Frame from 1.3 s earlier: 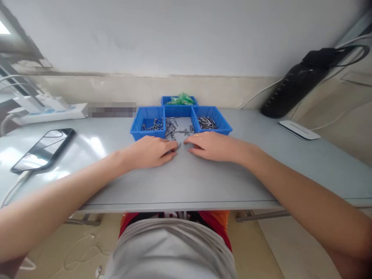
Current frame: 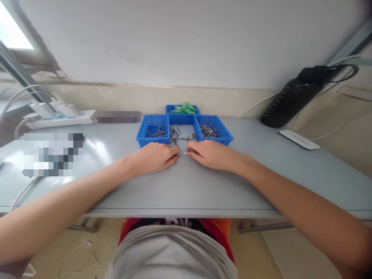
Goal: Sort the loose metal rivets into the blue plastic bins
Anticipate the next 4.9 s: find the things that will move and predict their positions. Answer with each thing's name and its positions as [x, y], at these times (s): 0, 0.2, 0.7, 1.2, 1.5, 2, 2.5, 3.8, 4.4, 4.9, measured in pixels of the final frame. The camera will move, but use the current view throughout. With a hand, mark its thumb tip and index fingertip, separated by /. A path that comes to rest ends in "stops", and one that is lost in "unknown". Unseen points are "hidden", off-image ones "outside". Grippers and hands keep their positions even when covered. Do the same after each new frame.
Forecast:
left hand: [178, 158]/[173, 159] [177, 158]/[173, 158] [176, 157]/[173, 158] [183, 158]/[181, 157] [181, 158]/[182, 157] [176, 159]/[177, 158] [179, 157]/[174, 158] [177, 154]/[172, 156] [183, 157]/[179, 157] [179, 155]/[171, 158]
right hand: [192, 152]/[192, 155] [191, 152]/[193, 155] [191, 151]/[192, 154] [187, 157]/[191, 162] [185, 158]/[191, 161] [187, 160]/[185, 159] [189, 154]/[190, 159] [188, 155]/[194, 159] [187, 157]/[193, 163] [189, 152]/[192, 156]

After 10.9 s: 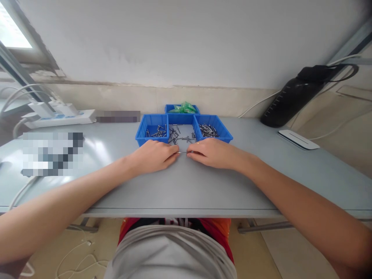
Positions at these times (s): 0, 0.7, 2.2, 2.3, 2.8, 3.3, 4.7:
left hand: [178, 155]/[171, 157] [178, 155]/[172, 157] [179, 154]/[169, 158] [179, 154]/[169, 158] [182, 155]/[183, 154] [183, 159]/[180, 158] [178, 156]/[171, 159]

